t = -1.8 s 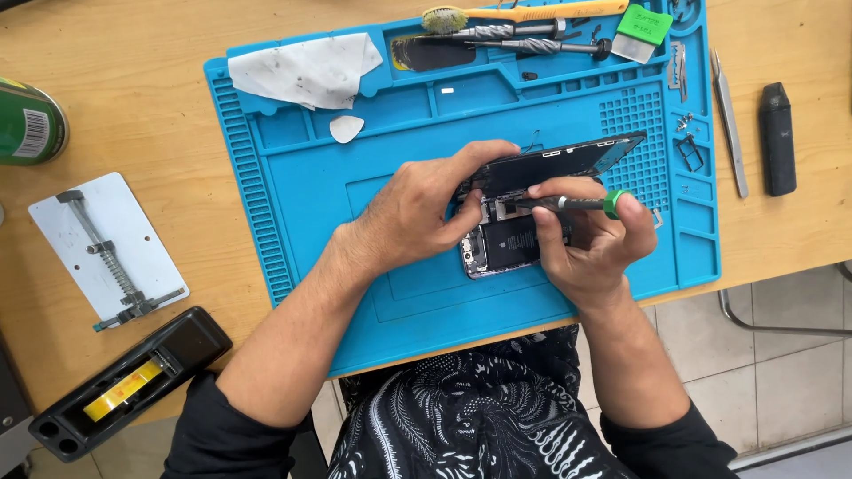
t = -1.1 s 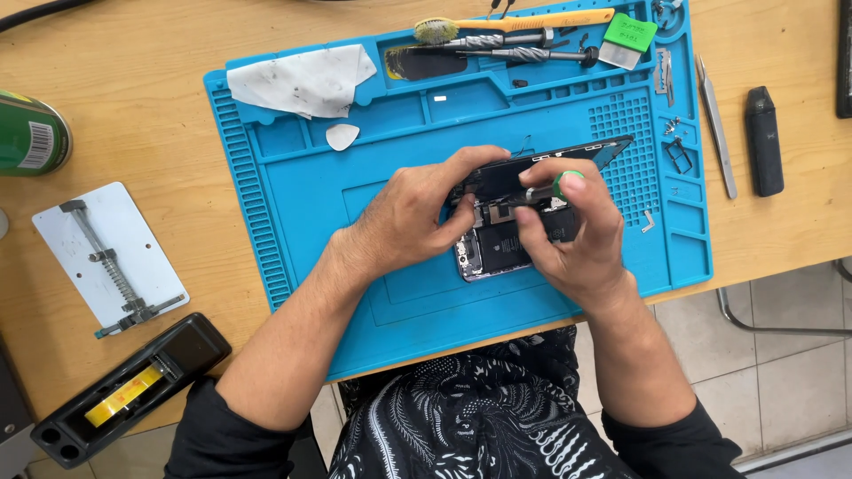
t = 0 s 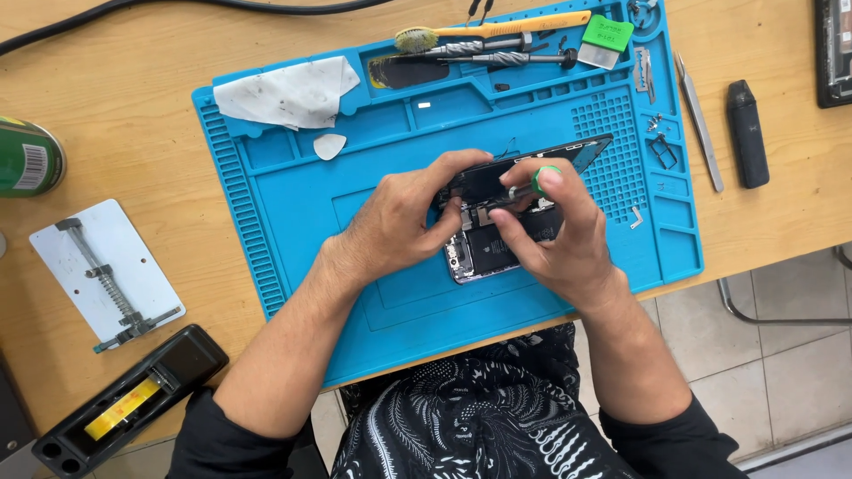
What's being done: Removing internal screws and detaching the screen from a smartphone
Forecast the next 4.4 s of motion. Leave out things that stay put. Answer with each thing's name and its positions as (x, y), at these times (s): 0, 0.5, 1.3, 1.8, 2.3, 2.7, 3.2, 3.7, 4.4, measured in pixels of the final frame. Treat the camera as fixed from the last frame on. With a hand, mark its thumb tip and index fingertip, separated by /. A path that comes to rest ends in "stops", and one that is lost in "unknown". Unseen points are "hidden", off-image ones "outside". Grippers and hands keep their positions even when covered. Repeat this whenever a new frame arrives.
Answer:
green-capped screwdriver: (528, 189) (578, 195) (707, 211) (664, 211) (656, 224) (705, 204) (531, 86) (514, 83) (514, 83)
right hand: (497, 209)/(542, 166) (544, 209)/(663, 149) (652, 207)/(704, 205) (626, 206)/(658, 201) (623, 209)/(644, 209) (661, 197)/(688, 199) (576, 88)/(545, 72) (606, 36)/(609, 4) (518, 215)/(527, 216)

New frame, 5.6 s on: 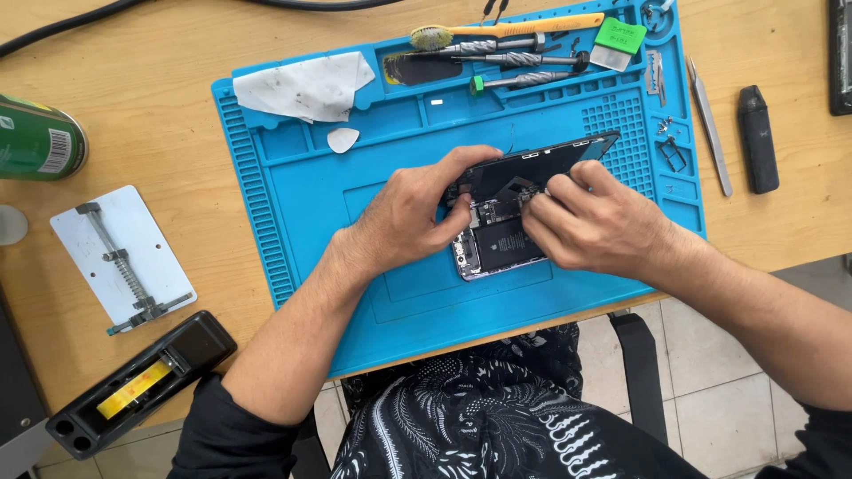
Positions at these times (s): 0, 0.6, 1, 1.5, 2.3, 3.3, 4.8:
right hand: (527, 210)/(547, 214) (505, 191)/(536, 184) (511, 189)/(516, 175) (517, 190)/(523, 169) (524, 221)/(532, 223) (630, 142)/(635, 137) (516, 220)/(521, 212)

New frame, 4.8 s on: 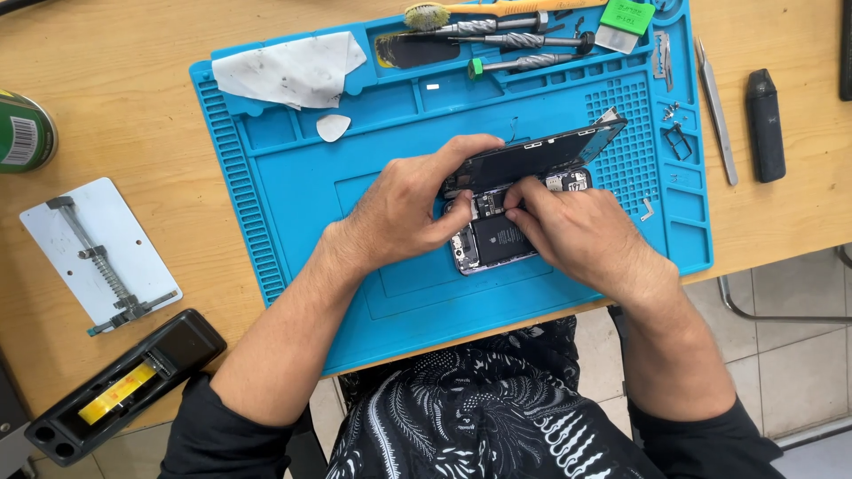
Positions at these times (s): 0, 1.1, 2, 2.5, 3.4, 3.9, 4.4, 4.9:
right hand: (515, 213)/(520, 205) (565, 186)/(562, 187) (568, 202)/(525, 204) (574, 198)/(527, 201) (544, 210)/(541, 207) (604, 191)/(535, 199) (588, 186)/(524, 195) (572, 191)/(528, 198)

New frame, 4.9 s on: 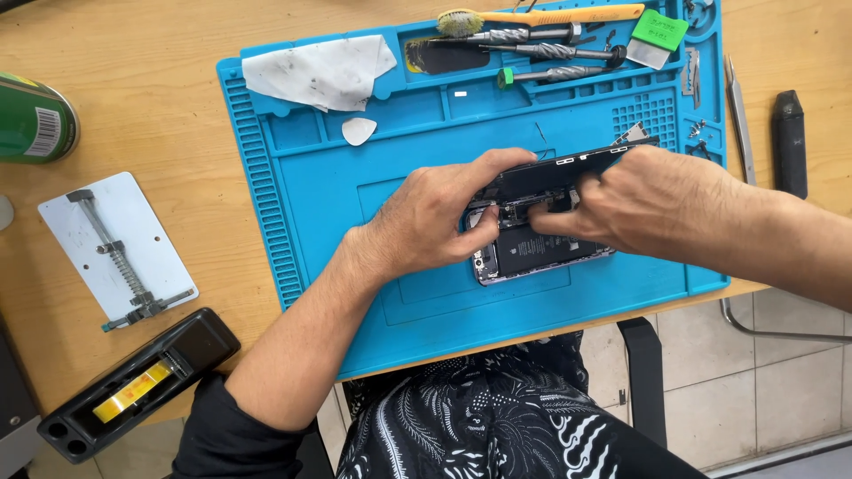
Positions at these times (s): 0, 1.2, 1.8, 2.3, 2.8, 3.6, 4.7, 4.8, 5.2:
phone screen assembly: (566, 169) (608, 162) (689, 129) (804, 266) (665, 304) (593, 389) (644, 250) (642, 246) (616, 252)
opened phone body with battery: (539, 238) (539, 238) (539, 238) (539, 238) (539, 238) (539, 238) (771, 271) (765, 284) (792, 341)
left hand: (489, 213)/(531, 162) (513, 230)/(532, 139) (522, 295)/(571, 190) (521, 280)/(562, 184) (556, 293)/(572, 180) (577, 334)/(587, 346) (622, 190)/(622, 199) (619, 190)/(624, 196) (587, 229)/(577, 180)
right hand: (598, 201)/(553, 206) (676, 166)/(675, 152) (751, 153)/(758, 144) (818, 318)/(838, 309) (661, 351)/(672, 324) (600, 288)/(630, 216) (735, 300)/outside (734, 315)/outside (758, 374)/outside

